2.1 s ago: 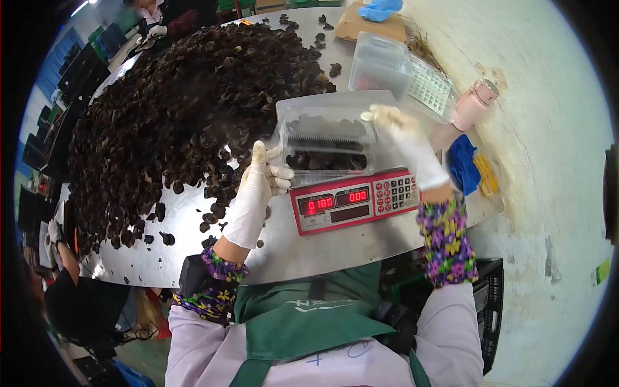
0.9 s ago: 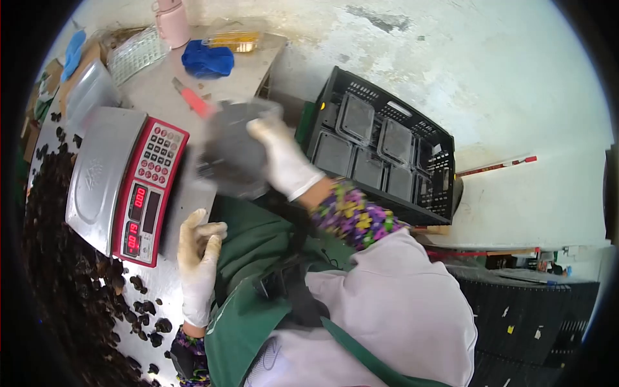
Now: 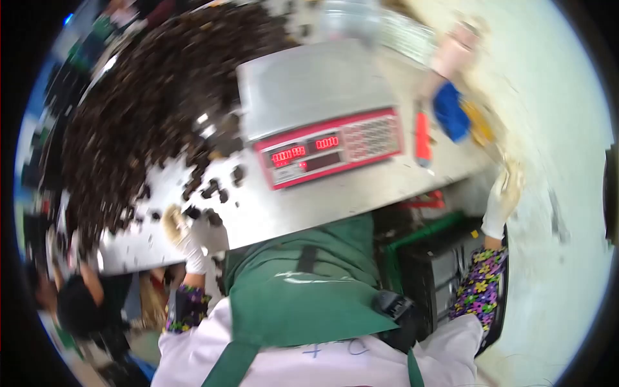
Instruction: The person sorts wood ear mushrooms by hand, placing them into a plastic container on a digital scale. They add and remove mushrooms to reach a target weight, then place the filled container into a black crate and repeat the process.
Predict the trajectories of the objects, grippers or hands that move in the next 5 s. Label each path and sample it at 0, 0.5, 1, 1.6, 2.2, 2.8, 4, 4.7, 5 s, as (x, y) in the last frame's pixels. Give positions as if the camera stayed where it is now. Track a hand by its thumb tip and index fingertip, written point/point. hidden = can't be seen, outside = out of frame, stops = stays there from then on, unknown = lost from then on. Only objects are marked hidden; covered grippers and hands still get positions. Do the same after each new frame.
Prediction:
clear plastic clamshell container: (350, 19) (346, 16) (356, 16) (292, 89) (286, 88) stops
left hand: (177, 212)/(174, 206) (181, 225)/(172, 220) (184, 224)/(177, 221) (202, 194)/(199, 188) (151, 275)/(136, 277) (184, 221)/(176, 211) (187, 191)/(183, 187) (175, 189)/(171, 180) (186, 180)/(179, 168)
right hand: (503, 173)/(507, 158) (370, 22)/(366, 15) (378, 16)/(385, 12) (318, 132)/(312, 121) (248, 210)/(237, 203) (230, 211)/(215, 192) (218, 215)/(208, 188) (220, 212)/(213, 192) (220, 213)/(213, 193)

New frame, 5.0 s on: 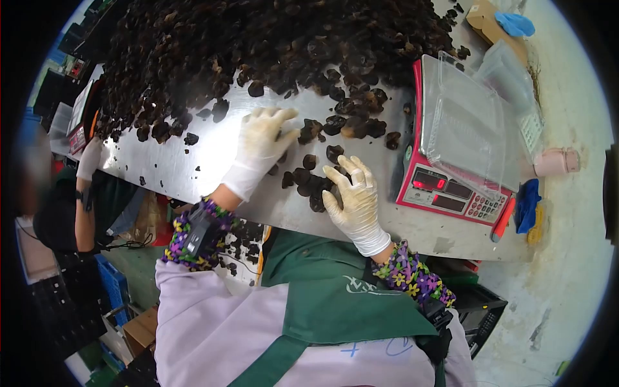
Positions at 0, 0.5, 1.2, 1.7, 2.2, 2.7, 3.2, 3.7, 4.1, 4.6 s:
handful of wood ear mushrooms: (311, 183) (311, 183) (311, 183) (311, 183) (311, 183) (311, 181) (332, 183) (321, 176) (315, 174) (310, 176)
left hand: (295, 132)/(293, 114) (273, 122)/(281, 109) (308, 138)/(306, 134) (275, 131)/(276, 128) (181, 172)/(177, 159) (281, 157)/(280, 138) (339, 151)/(336, 124) (372, 128)/(373, 116) (284, 160)/(283, 134) (300, 167)/(298, 145)
right hand: (325, 194)/(329, 168) (326, 193)/(330, 169) (328, 192)/(331, 169) (329, 192)/(330, 172) (328, 192)/(328, 171) (321, 196)/(333, 161) (317, 203)/(344, 151) (320, 200)/(344, 152) (319, 201)/(341, 153) (318, 205)/(339, 152)

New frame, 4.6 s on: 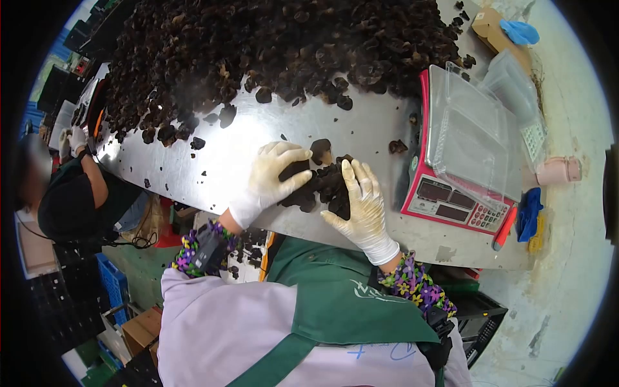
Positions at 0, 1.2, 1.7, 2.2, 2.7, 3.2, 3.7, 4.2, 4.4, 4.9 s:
handful of wood ear mushrooms: (317, 184) (324, 183) (445, 140) (471, 157) stops
left hand: (307, 175)/(306, 153) (324, 167)/(325, 152) (468, 114)/(468, 104) (408, 125)/(410, 99) (333, 167)/(310, 122) (383, 193)/(388, 149) (389, 208)/(401, 163) (265, 199)/(260, 205) (193, 209)/(187, 205) (311, 55)/(292, 37)
right hand: (325, 213)/(346, 161) (326, 200)/(327, 149) (435, 162)/(484, 104) (505, 184)/(529, 156) (363, 235)/(361, 227) (366, 226)/(363, 221) (373, 223)/(372, 218) (368, 226)/(367, 220) (361, 227)/(359, 217) (351, 217)/(348, 196)

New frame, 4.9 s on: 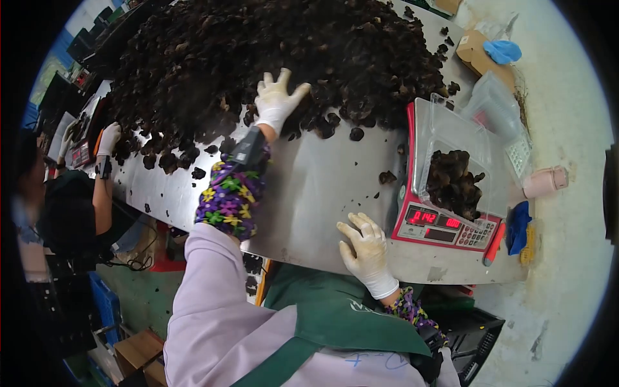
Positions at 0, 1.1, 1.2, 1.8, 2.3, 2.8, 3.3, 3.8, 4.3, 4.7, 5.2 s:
small dark mushroom piece: hidden hidden hidden hidden hidden hidden (296, 230) (295, 246) (288, 244) stops
left hand: (306, 91)/(288, 73) (221, 193)/(216, 181) (221, 204)/(218, 194) (287, 248)/(284, 233) (236, 243)/(224, 231) (273, 235)/(267, 228) (296, 243)/(289, 230) (292, 249)/(287, 244) (278, 254)/(271, 246) stops
right hand: (344, 244)/(341, 225) (342, 226)/(337, 214) (331, 211)/(328, 201) (301, 241)/(301, 240) (297, 238)/(293, 235) (294, 239)/(283, 219) (304, 234)/(300, 214) (291, 251)/(290, 231) (291, 243)/(290, 229) stops

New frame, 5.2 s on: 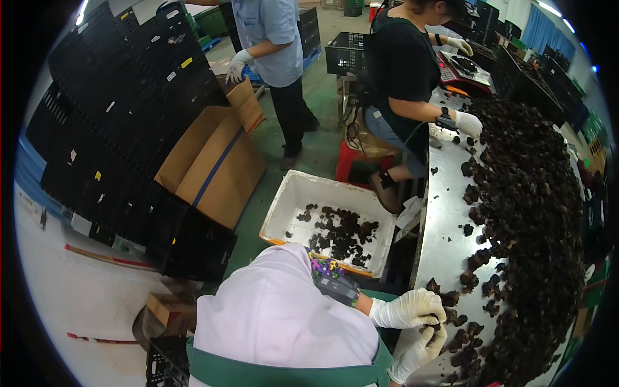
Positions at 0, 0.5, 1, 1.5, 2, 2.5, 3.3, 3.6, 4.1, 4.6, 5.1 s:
brown wood ear mushroom piece: (468, 282) (468, 282) (468, 282) (468, 282) (464, 254) (445, 258) (439, 256) hidden hidden hidden hidden
left hand: (435, 324)/(440, 319) (409, 248)/(413, 243) (437, 298)/(453, 286) (451, 298)/(464, 290) (467, 256)/(467, 254) (449, 249)/(451, 245) (441, 263)/(453, 253) (416, 226)/(425, 213) (456, 246)/(464, 234) (410, 202)/(412, 192) (442, 202)/(447, 194)
right hand: (432, 327)/(436, 322) (425, 330)/(428, 322) (414, 339)/(421, 335) (417, 344)/(422, 339) stops

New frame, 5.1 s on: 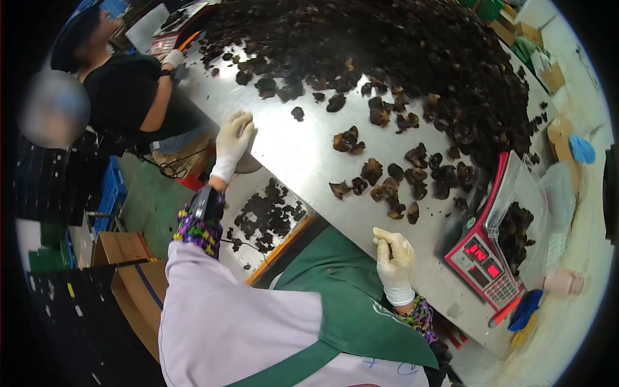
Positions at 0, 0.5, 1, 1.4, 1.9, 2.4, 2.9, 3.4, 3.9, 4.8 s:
brown wood ear mushroom piece: (379, 112) (379, 112) (379, 112) (381, 112) (341, 133) (341, 153) (343, 147) (345, 147) (353, 147) hidden
left hand: (253, 127)/(248, 116) (298, 180)/(292, 158) (397, 204)/(401, 174) (374, 117)/(384, 101) (336, 136)/(338, 134) (341, 165)/(333, 142) (348, 173)/(339, 146) (349, 178)/(343, 145) (357, 183)/(349, 140) (406, 233)/(423, 197)
right hand: (381, 239)/(378, 232) (378, 240)/(378, 235) (383, 240)/(380, 235) (383, 240)/(381, 234) (381, 241)/(380, 234) (381, 240)/(376, 233) (385, 241)/(379, 234) (394, 256)/(394, 246) (406, 260)/(409, 250) (421, 260)/(426, 250)

